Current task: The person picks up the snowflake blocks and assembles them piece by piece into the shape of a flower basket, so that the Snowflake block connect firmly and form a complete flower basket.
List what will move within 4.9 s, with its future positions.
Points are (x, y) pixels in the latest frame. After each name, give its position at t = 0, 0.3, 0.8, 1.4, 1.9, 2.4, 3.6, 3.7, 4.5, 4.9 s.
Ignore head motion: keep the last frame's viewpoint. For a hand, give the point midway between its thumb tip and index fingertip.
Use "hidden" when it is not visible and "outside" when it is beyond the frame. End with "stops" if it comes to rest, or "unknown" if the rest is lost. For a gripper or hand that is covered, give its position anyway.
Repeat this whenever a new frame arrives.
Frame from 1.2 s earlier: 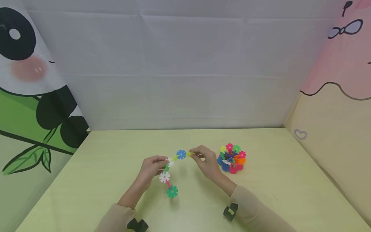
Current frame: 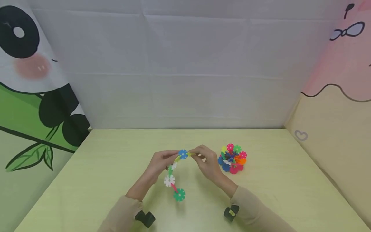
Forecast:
arched chain of snowflake blocks: (173, 168) (173, 172) (173, 175) (140, 171) (132, 176) (138, 175) (172, 175) (171, 175) (173, 160) (176, 153)
yellow snowflake block: (190, 154) (189, 156) (188, 158) (157, 155) (149, 160) (155, 160) (188, 161) (188, 162) (192, 151) (196, 152)
dark blue snowflake block: (161, 162) (161, 162) (161, 162) (161, 162) (161, 162) (164, 163) (195, 161) (195, 162) (198, 153) (201, 155)
left hand: (174, 154) (176, 155) (176, 157) (143, 153) (136, 158) (142, 157) (176, 158) (176, 158) (174, 150) (172, 155)
right hand: (185, 155) (184, 156) (183, 158) (167, 155) (157, 158) (160, 163) (191, 159) (191, 160) (194, 152) (195, 150)

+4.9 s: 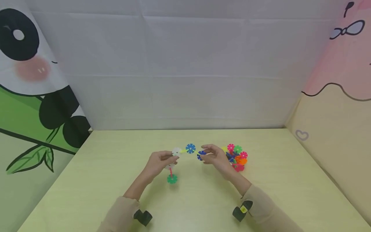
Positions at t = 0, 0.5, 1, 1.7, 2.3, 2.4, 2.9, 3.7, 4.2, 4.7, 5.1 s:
arched chain of snowflake blocks: (177, 153) (183, 149) (186, 147) (176, 148) (174, 146) (174, 145) (173, 138) (184, 139) (190, 142) (194, 143) (196, 147)
yellow snowflake block: (197, 152) (201, 155) (203, 155) (193, 154) (192, 151) (192, 149) (192, 142) (202, 144) (208, 149) (211, 153) (212, 158)
dark blue snowflake block: (201, 155) (204, 160) (205, 160) (195, 159) (194, 156) (194, 154) (195, 147) (204, 149) (210, 154) (212, 158) (213, 162)
multicolored snowflake block basket body: (235, 159) (235, 159) (235, 159) (233, 159) (230, 161) (227, 161) (202, 167) (195, 171) stops
left hand: (173, 156) (172, 155) (172, 152) (162, 154) (161, 152) (161, 151) (161, 145) (171, 146) (175, 155) (177, 154) (178, 153)
right hand: (196, 151) (192, 150) (205, 145) (234, 150) (231, 152) (228, 152) (203, 156) (201, 149) (206, 154) (208, 157) (210, 162)

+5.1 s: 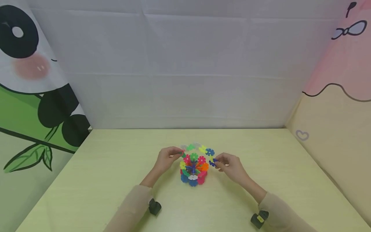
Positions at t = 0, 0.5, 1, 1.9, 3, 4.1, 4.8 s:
arched chain of snowflake blocks: (195, 147) (195, 149) (196, 149) (197, 144) (197, 143) (199, 143) (194, 137)
yellow snowflake block: (211, 158) (209, 165) (210, 163) (211, 153) (212, 150) (213, 149) (207, 138)
dark blue snowflake block: (213, 162) (211, 170) (212, 168) (212, 155) (214, 154) (215, 152) (208, 142)
multicolored snowflake block basket body: (194, 170) (194, 170) (197, 168) (197, 161) (198, 160) (199, 161) (197, 157)
right hand: (209, 162) (207, 170) (207, 168) (207, 155) (196, 167) (190, 166) (188, 161)

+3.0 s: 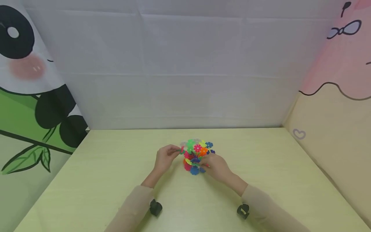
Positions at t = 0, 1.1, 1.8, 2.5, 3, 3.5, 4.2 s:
arched chain of snowflake blocks: (195, 142) (197, 142) (192, 137) (189, 130) (190, 131) (189, 132) (191, 136)
yellow snowflake block: (210, 150) (211, 149) (205, 138) (202, 134) (202, 135) stops
dark blue snowflake block: (212, 153) (213, 151) (207, 141) stops
multicolored snowflake block basket body: (196, 160) (197, 160) (195, 156) (194, 152) (194, 153) (194, 153) (196, 156)
right hand: (195, 166) (188, 166) (186, 161) (186, 155) (186, 155) (185, 155) (200, 146)

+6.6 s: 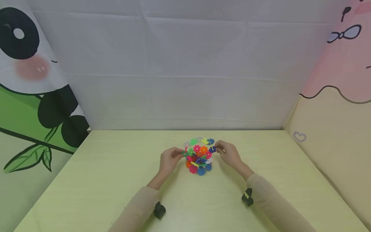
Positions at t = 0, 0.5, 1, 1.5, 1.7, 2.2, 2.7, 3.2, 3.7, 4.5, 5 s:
arched chain of snowflake blocks: (198, 140) (198, 139) (198, 139) (191, 139) (188, 139) (186, 138) (183, 136) (180, 129) (181, 128) (189, 137) (201, 140)
yellow snowflake block: (212, 146) (211, 146) (211, 146) (204, 151) (200, 153) (197, 151) (195, 149) (191, 142) (191, 143) (201, 151) (215, 147)
dark blue snowflake block: (213, 150) (212, 149) (211, 150) (205, 155) (202, 156) (198, 155) (196, 154) (192, 147) (193, 148) (202, 154) (214, 150)
multicolored snowflake block basket body: (199, 161) (199, 161) (199, 161) (191, 159) (188, 159) (186, 157) (183, 156) (182, 154) (183, 154) (190, 158) (201, 159)
left hand: (179, 153) (179, 152) (179, 151) (179, 155) (188, 158) (189, 161) (186, 158) (183, 152) (184, 151) (187, 157) (178, 153)
right hand: (210, 148) (209, 148) (209, 148) (202, 155) (199, 156) (195, 155) (191, 153) (188, 147) (188, 147) (198, 154) (211, 151)

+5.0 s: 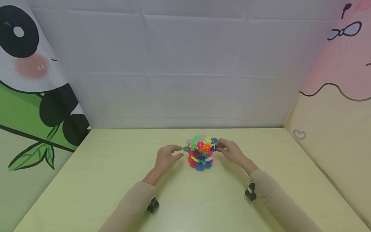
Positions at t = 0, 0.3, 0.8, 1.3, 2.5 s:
arched chain of snowflake blocks: (201, 138) (203, 138) (204, 137) (202, 135) (200, 129)
yellow snowflake block: (214, 145) (216, 144) (216, 143) (211, 137) (208, 132)
dark blue snowflake block: (214, 148) (216, 147) (216, 146) (210, 141) (207, 136)
left hand: (178, 151) (180, 149) (183, 151) (185, 154) (188, 148)
right hand: (210, 148) (213, 147) (196, 163) (193, 158) (191, 149)

